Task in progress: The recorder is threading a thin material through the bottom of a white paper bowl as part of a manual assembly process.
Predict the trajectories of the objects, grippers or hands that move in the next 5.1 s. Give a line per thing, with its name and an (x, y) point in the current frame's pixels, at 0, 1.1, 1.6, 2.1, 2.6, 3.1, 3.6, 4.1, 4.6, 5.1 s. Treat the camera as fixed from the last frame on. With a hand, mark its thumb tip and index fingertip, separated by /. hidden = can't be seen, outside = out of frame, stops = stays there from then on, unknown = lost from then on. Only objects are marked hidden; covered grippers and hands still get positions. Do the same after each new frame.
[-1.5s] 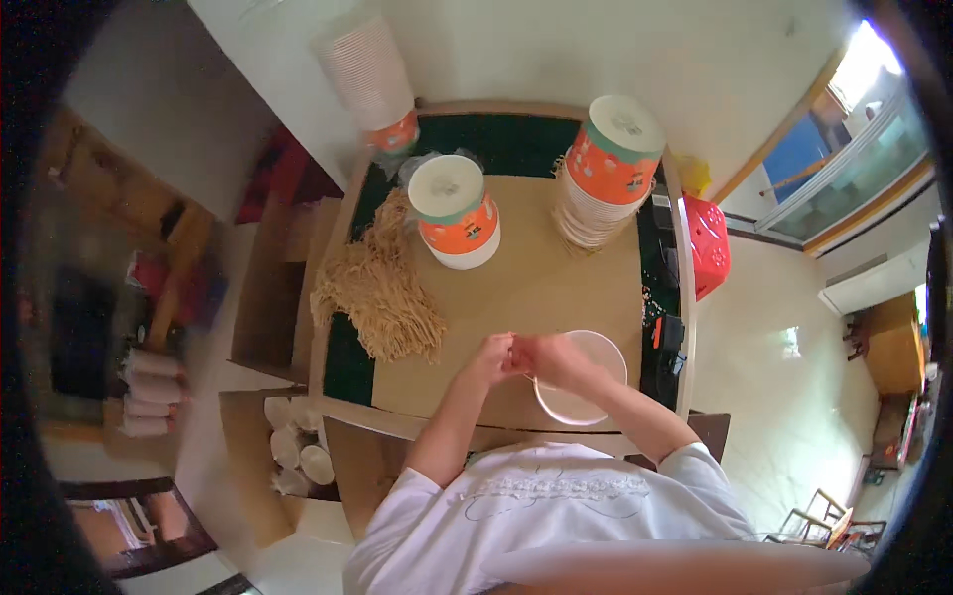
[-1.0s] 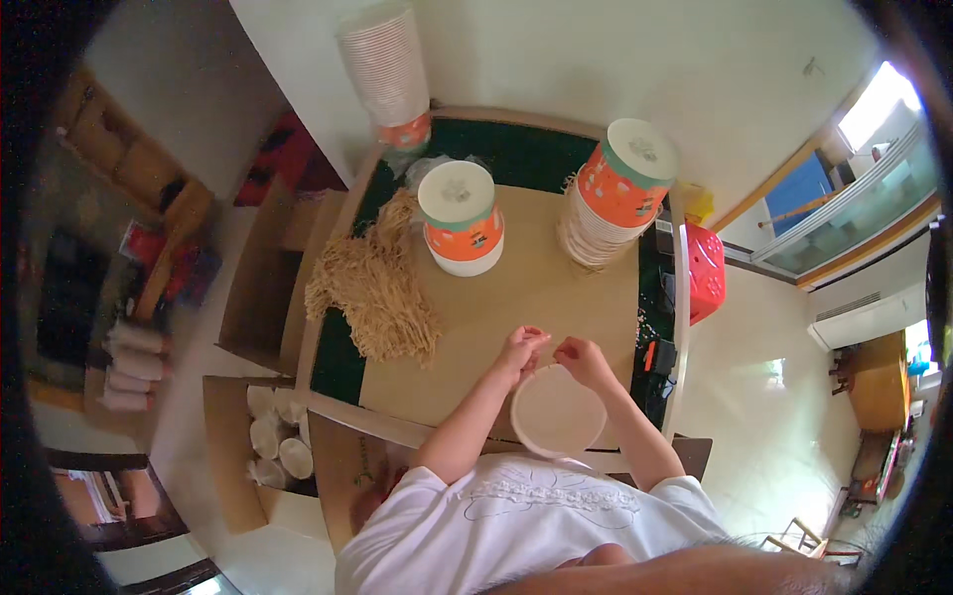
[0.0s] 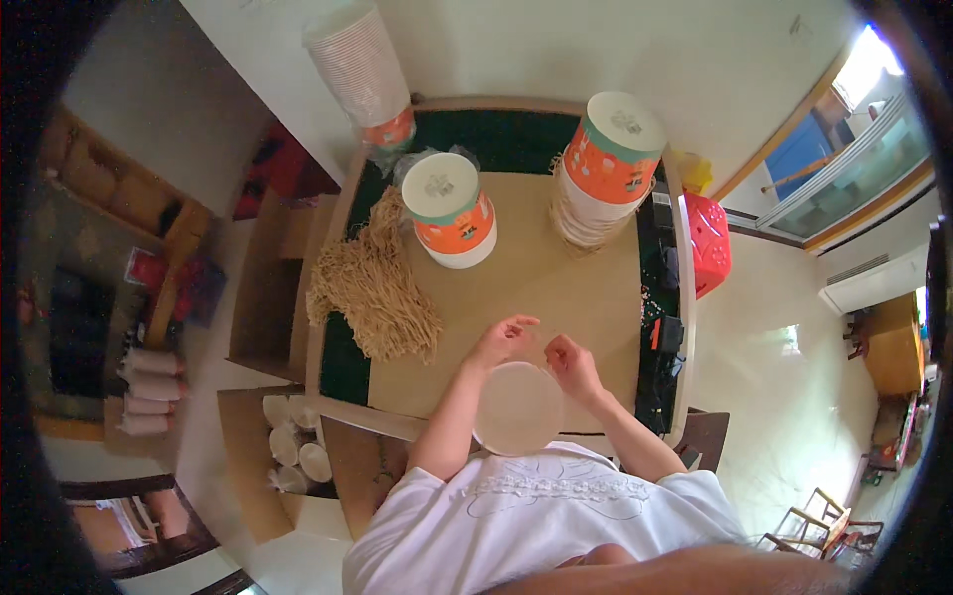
white paper bowl: (517, 408) (552, 403) stops
thin tan string: hidden (560, 343) (556, 340) (552, 340) hidden hidden hidden (549, 362) stops
left hand: (533, 335)/(535, 325) (556, 340)/(552, 343) (553, 342)/(548, 344) (549, 342)/(545, 339) (546, 343)/(544, 346) stops
right hand: (551, 354)/(551, 353) (575, 311)/(572, 321) (558, 325)/(565, 338) (566, 343)/(568, 343) (560, 347)/(562, 346) stops

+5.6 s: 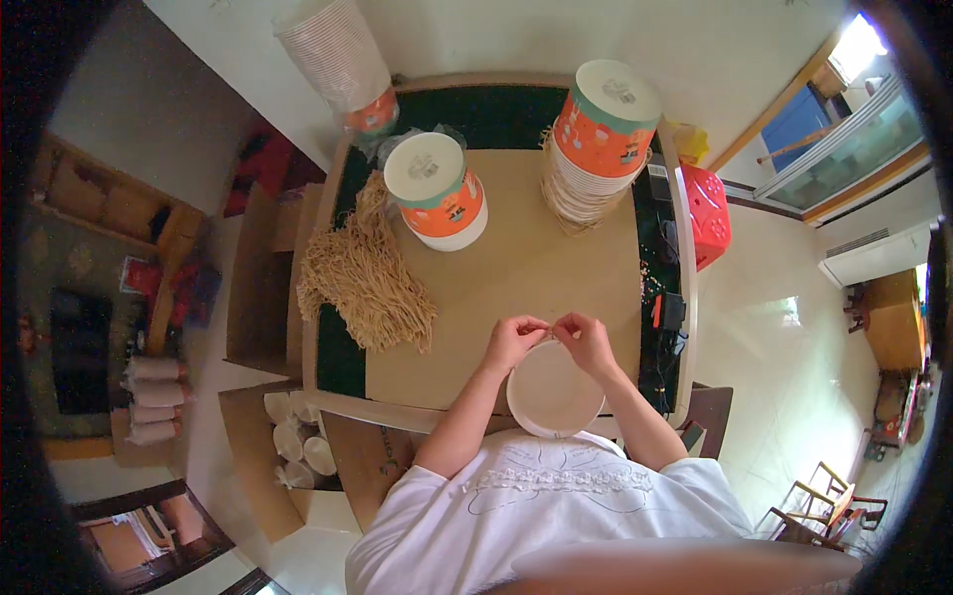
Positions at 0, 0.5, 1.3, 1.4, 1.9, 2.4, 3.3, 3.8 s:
thin tan string: (549, 341) (550, 339) (541, 346) (543, 348) (547, 354) (543, 353) (537, 375) (539, 375)

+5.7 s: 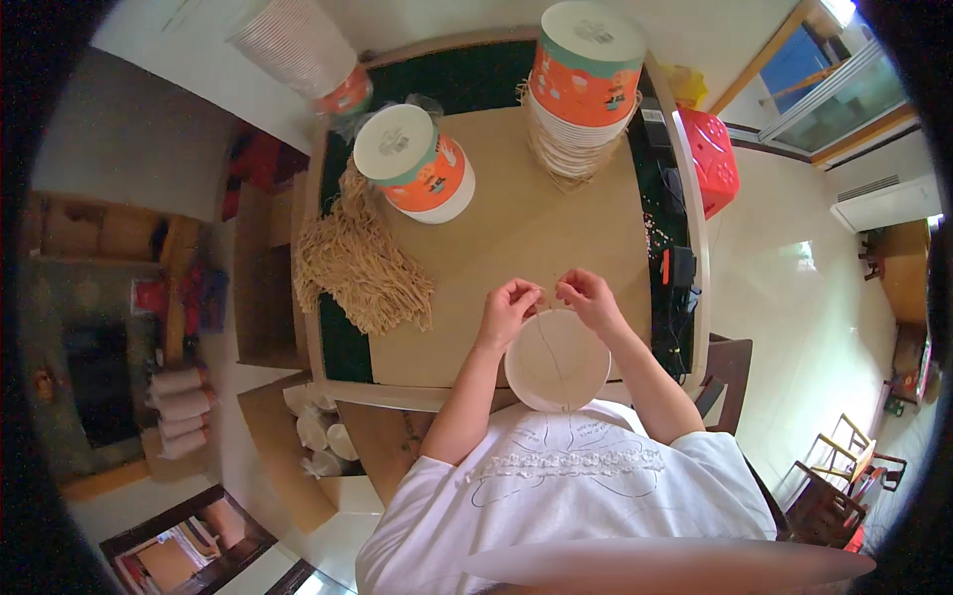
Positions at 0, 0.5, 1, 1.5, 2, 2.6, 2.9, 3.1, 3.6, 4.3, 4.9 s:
right hand: (560, 284)/(561, 289) (547, 299)/(552, 296) stops

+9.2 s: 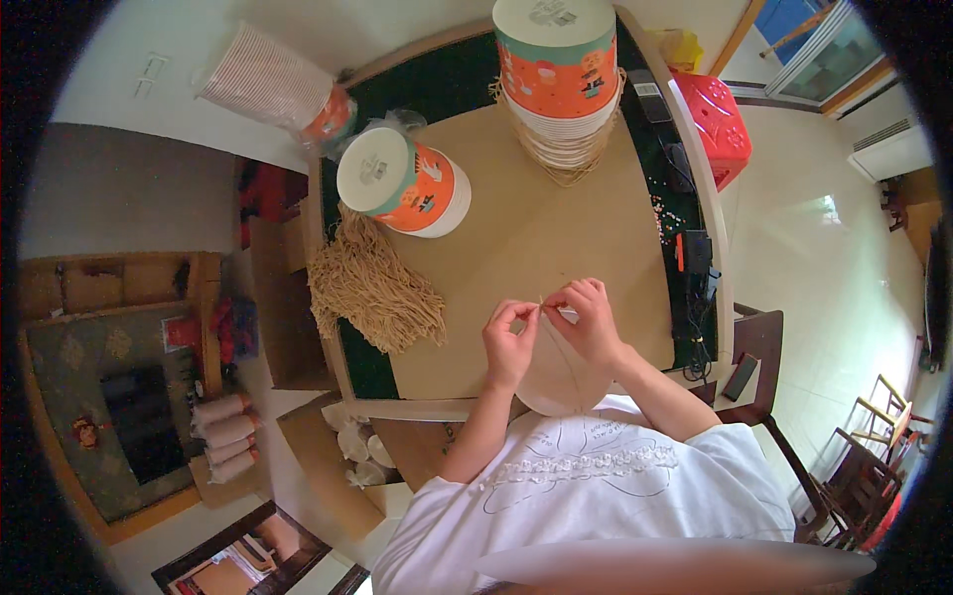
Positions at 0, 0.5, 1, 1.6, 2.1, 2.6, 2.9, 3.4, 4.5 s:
thin tan string: (561, 351) (561, 353) (562, 351) (560, 351) (562, 352) (537, 317) (536, 318) (537, 343) (537, 342)

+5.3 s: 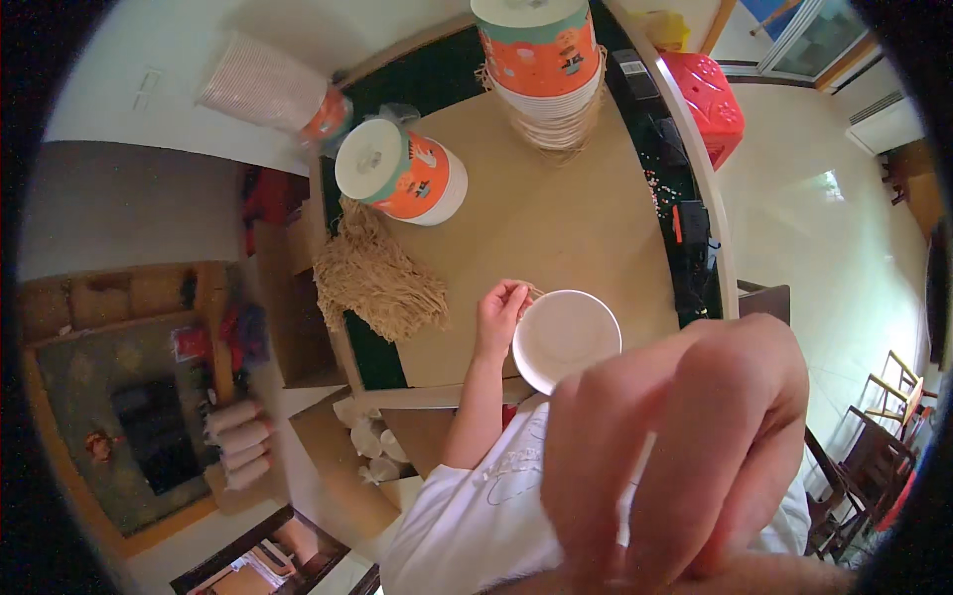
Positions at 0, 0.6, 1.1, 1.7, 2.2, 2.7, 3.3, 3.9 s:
thin tan string: (536, 335) (531, 340) (535, 339) (531, 316) (550, 302) (563, 307) (567, 319) (569, 330)
left hand: (521, 287)/(526, 290) (522, 293)/(525, 299) (518, 294)/(521, 302) (514, 284)/(516, 290) (523, 268)/(527, 274) (524, 277)/(523, 274) (554, 281)/(553, 281) (553, 280)/(553, 281)
right hand: (753, 543)/(672, 524) (699, 590)/(629, 536) (687, 511)/(665, 480) (543, 289)/(544, 283) (544, 276)/(545, 279) (562, 291)/(564, 297) (562, 280)/(564, 289) (567, 285)/(570, 291)

